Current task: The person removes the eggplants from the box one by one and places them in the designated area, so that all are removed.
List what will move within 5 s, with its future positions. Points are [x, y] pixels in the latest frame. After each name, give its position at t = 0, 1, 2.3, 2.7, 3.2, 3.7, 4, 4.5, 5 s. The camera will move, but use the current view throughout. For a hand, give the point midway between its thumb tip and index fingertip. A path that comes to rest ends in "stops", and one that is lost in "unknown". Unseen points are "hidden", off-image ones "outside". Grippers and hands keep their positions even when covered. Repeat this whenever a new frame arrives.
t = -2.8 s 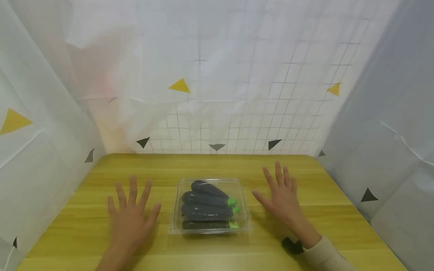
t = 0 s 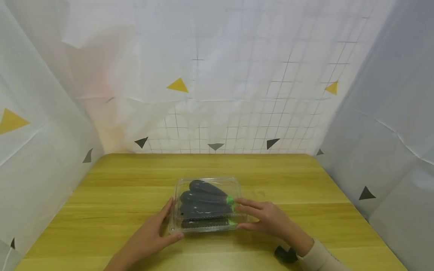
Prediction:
right hand: [240, 220] [243, 208] [241, 212] [242, 208] [249, 194] [242, 205] [242, 207] [240, 202] [223, 195]

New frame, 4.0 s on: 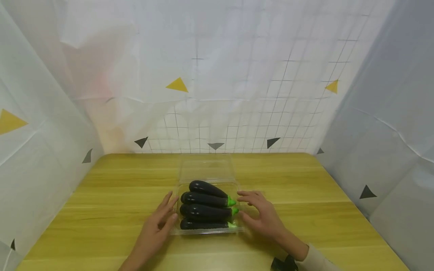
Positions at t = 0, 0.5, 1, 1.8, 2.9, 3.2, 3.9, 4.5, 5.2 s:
dark purple eggplant: [206, 199] [206, 199] [206, 199] [206, 199] [206, 200] [207, 195] [214, 182] [226, 168] [237, 159]
right hand: [242, 206] [241, 202] [223, 195] [219, 199] [221, 201] [223, 196] [229, 184] [240, 170] [249, 161]

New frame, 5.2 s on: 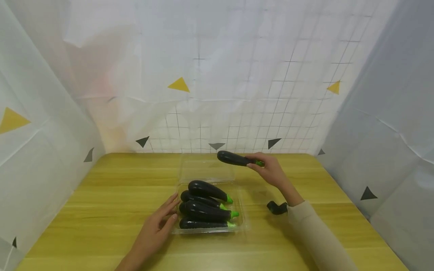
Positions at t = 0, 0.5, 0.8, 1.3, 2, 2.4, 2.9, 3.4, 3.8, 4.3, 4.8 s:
dark purple eggplant: [238, 160] [242, 159] [246, 158] [250, 157] [253, 160] [254, 160] [257, 164] stops
right hand: [251, 162] [255, 160] [258, 160] [262, 159] [266, 159] [267, 160] [270, 163] stops

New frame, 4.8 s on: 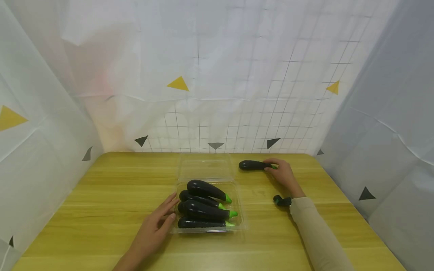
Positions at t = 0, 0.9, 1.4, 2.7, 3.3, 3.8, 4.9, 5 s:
right hand: [269, 165] [268, 167] [268, 163] [240, 164] [230, 175] [224, 183] [212, 210] [212, 211]

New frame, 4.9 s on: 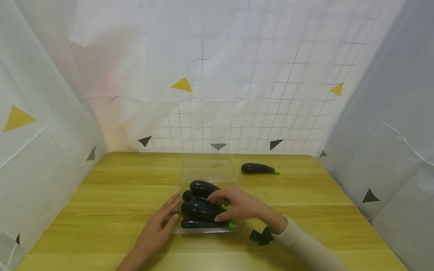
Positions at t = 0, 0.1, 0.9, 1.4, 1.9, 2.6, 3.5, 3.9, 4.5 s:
dark purple eggplant: [209, 210] [209, 210] [211, 202] [216, 196] [225, 191] [233, 185] [245, 175] [251, 173] [260, 170]
right hand: [216, 210] [215, 212] [218, 203] [222, 197] [231, 192] [240, 187] [251, 177] [257, 175] [266, 172]

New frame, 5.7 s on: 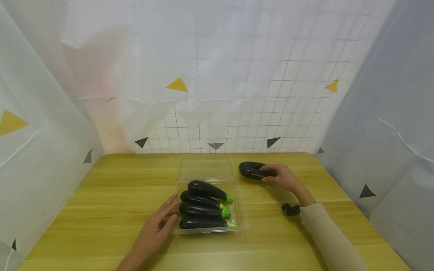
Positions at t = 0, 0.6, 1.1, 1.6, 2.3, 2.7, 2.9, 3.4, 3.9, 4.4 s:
right hand: [265, 175] [265, 176] [266, 174] [262, 171] [245, 174] [235, 181] [229, 186] [220, 193] stops

